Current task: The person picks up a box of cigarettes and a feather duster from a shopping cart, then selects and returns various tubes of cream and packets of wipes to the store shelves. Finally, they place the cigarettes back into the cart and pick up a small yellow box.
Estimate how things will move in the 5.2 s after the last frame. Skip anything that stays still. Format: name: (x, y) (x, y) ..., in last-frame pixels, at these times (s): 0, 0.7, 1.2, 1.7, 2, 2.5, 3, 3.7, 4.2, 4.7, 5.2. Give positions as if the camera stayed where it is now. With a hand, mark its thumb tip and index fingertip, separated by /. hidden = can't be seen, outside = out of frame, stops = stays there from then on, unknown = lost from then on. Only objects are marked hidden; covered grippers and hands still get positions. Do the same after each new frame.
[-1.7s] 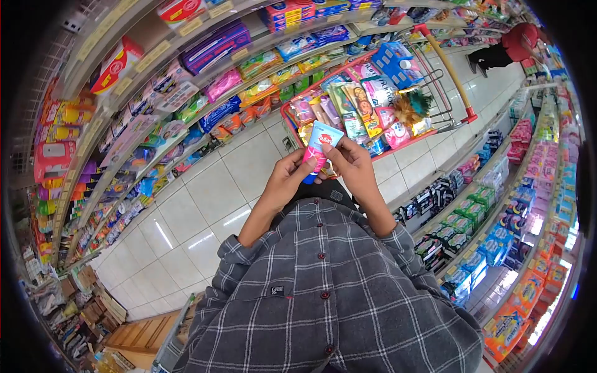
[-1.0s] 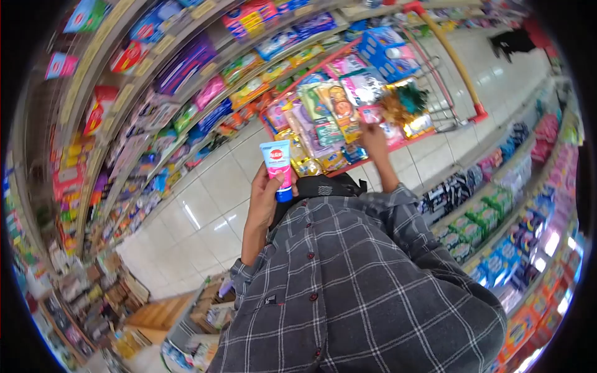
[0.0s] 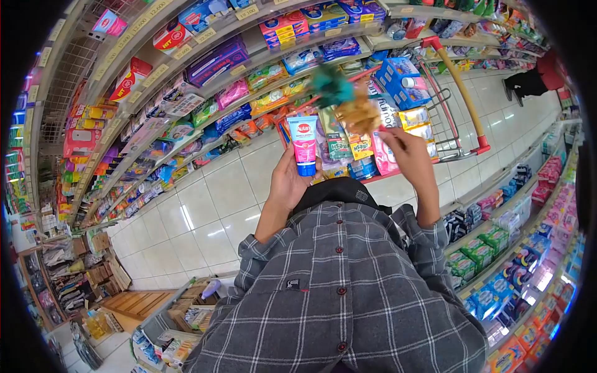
blue and pink Autan lotion tube: (304, 144) (301, 149) (299, 153) (297, 142) (288, 148) (273, 140) (229, 130) (91, 37) (99, 24) (115, 19) (115, 21)
green and brown feather duster: (347, 101) (322, 167) (324, 145) (375, 99) (380, 117) stops
left hand: (289, 144)/(311, 143) (286, 141)/(304, 134) (287, 138)/(303, 130) (286, 141)/(304, 137) (289, 147)/(290, 136) (271, 141)/(275, 128) (225, 133)/(229, 121) (105, 33)/(108, 23) (111, 20)/(113, 14) (108, 24)/(113, 14) (106, 26)/(112, 15)
right hand: (385, 136)/(384, 133) (374, 179)/(373, 179) (373, 160)/(372, 159) (396, 138)/(398, 139) (393, 156)/(398, 142) (351, 151)/(355, 140) (235, 138)/(239, 125) (87, 50)/(92, 27) (99, 31)/(106, 16) (114, 28)/(120, 12) (116, 29)/(121, 16)

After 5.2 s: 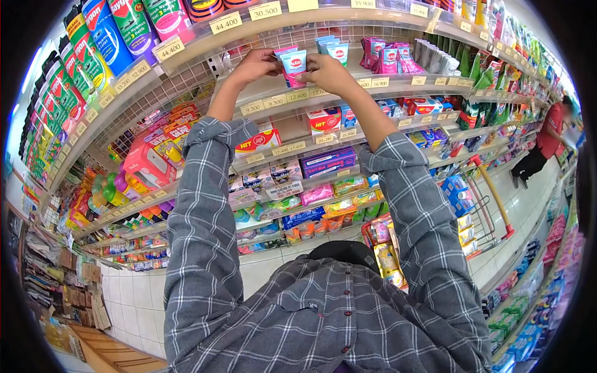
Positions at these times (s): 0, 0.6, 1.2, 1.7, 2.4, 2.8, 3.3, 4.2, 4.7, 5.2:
white and pink Autan lotion tube: hidden hidden hidden hidden hidden hidden (471, 194) (457, 220) (455, 234) (424, 260)
left hand: (281, 65)/(286, 59) (280, 64)/(284, 61) (282, 65)/(286, 61) (279, 69)/(286, 63) (257, 70)/(261, 59) (247, 209)/(241, 212) (315, 310)/(314, 305) (459, 221)/(453, 216) (460, 233)/(456, 227) (425, 266)/(420, 256)
right hand: (299, 78)/(301, 68) (297, 78)/(301, 67) (298, 79)/(302, 68) (299, 79)/(304, 68) (380, 165)/(382, 162) (447, 269)/(445, 270) (465, 196)/(476, 190) (466, 235)/(462, 223) (458, 248)/(456, 240) (430, 273)/(426, 265)

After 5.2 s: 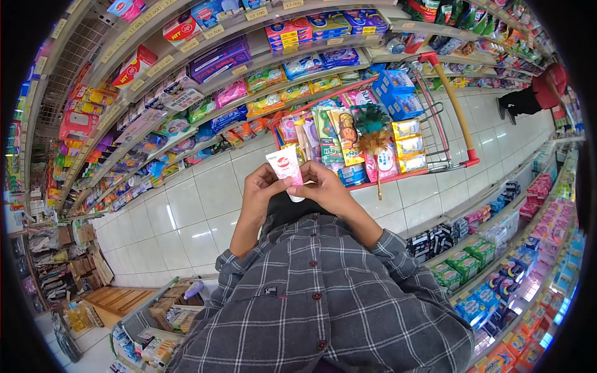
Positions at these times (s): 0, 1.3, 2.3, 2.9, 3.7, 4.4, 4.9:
white and pink Autan lotion tube: (287, 171) (93, 25) (98, 25) (83, 20) (115, 3) outside outside
left hand: (287, 179)/(286, 165) (91, 27)/(95, 22) (96, 28)/(97, 17) unknown
right hand: (292, 191)/(296, 178) (210, 160)/(213, 157) (218, 153)/(221, 151) (209, 155)/(213, 153) (217, 158)/(220, 155) (219, 160)/(221, 159) (213, 160)/(217, 159)

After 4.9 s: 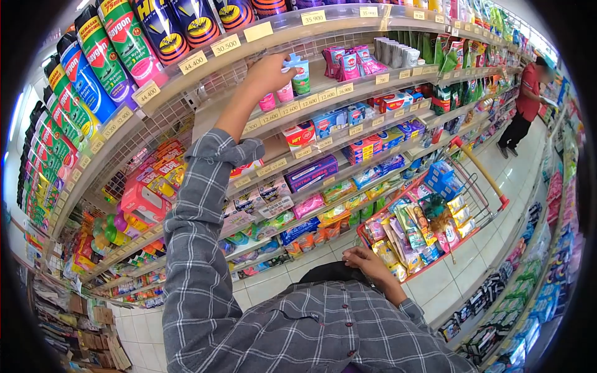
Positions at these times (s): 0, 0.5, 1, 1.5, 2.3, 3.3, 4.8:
left hand: (297, 70)/(286, 60) (296, 64)/(293, 63) (296, 64)/(294, 64) (298, 65)/(292, 64) (276, 74)/(273, 72) (277, 73)/(274, 73) (249, 199)/(247, 187)
right hand: (348, 255)/(345, 255) (350, 255)/(346, 256) (350, 255)/(346, 255) (349, 255)/(345, 255) (343, 103)/(344, 97) (310, 70)/(310, 67) (299, 56)/(297, 54)

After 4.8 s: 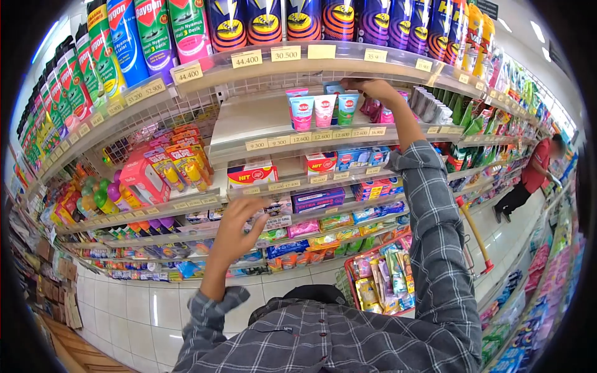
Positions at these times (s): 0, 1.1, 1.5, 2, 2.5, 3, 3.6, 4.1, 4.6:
left hand: (266, 218)/(267, 205) (260, 321)/(258, 320) (260, 318)/(259, 319) (260, 315)/(258, 315) (261, 316)/(260, 316) (261, 320)/(260, 320) (270, 310)/(271, 311) (271, 322)/(268, 324) (285, 257)/(295, 255)
right hand: (347, 87)/(345, 84) (347, 81)/(351, 83) (334, 76)/(339, 73) (341, 83)/(337, 80) (338, 84)/(336, 79) (360, 79)/(355, 79) (387, 108)/(388, 96) (388, 109)/(387, 99) (331, 225)/(330, 212)

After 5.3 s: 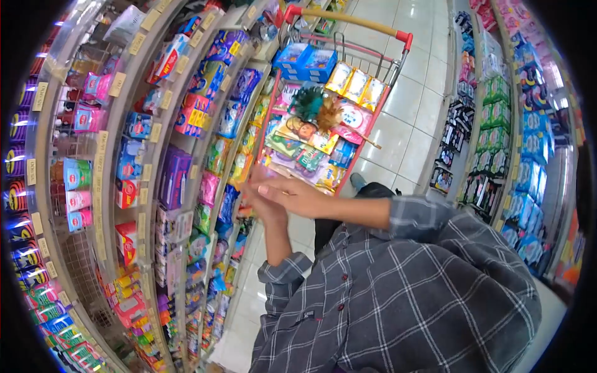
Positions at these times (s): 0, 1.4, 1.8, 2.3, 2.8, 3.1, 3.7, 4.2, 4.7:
left hand: (251, 181)/(258, 168) (431, 320)/(436, 309) (452, 240)/(460, 209) (304, 274)/(290, 241) (323, 199)/(316, 189) (318, 196)/(311, 188) (327, 225)/(320, 220) (334, 230)/(329, 227) (348, 242)/(345, 239)
right hand: (265, 188)/(256, 182) (364, 104)/(366, 72) (364, 98)/(371, 77) (364, 89)/(365, 75) (364, 87)/(365, 75) (354, 116)/(348, 96) (364, 116)/(357, 99) (363, 114)/(358, 100) (357, 109)/(358, 100)

